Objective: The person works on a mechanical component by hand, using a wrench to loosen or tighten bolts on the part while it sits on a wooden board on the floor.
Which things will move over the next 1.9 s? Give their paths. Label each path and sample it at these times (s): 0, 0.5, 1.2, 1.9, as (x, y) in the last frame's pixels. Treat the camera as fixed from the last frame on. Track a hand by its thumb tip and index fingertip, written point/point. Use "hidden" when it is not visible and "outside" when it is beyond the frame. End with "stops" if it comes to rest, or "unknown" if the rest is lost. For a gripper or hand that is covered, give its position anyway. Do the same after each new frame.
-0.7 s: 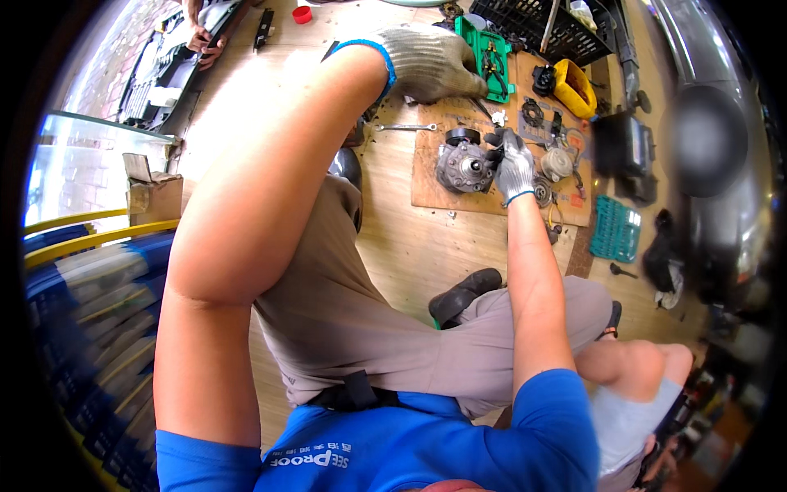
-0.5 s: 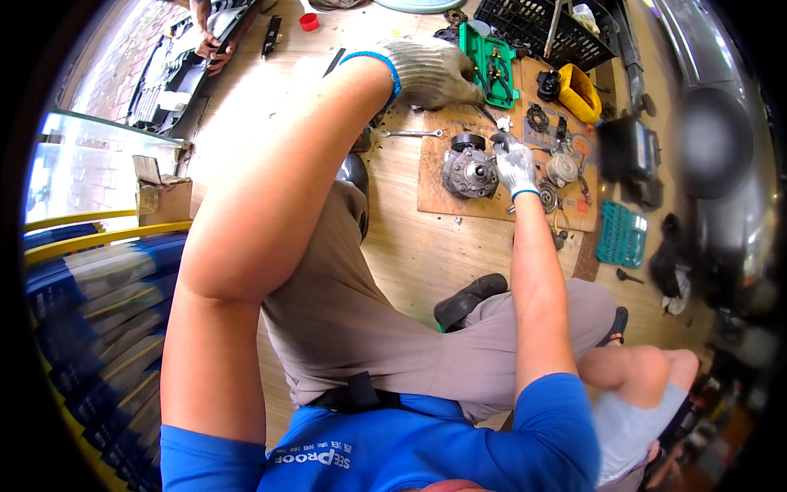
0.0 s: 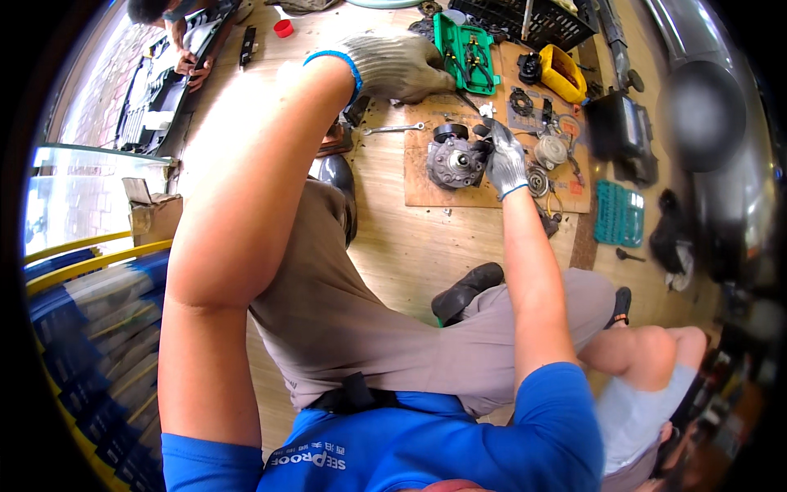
right hand: (497, 125)/(486, 122) (477, 135)/(476, 131) (480, 135)/(477, 125) (487, 132)/(483, 129)

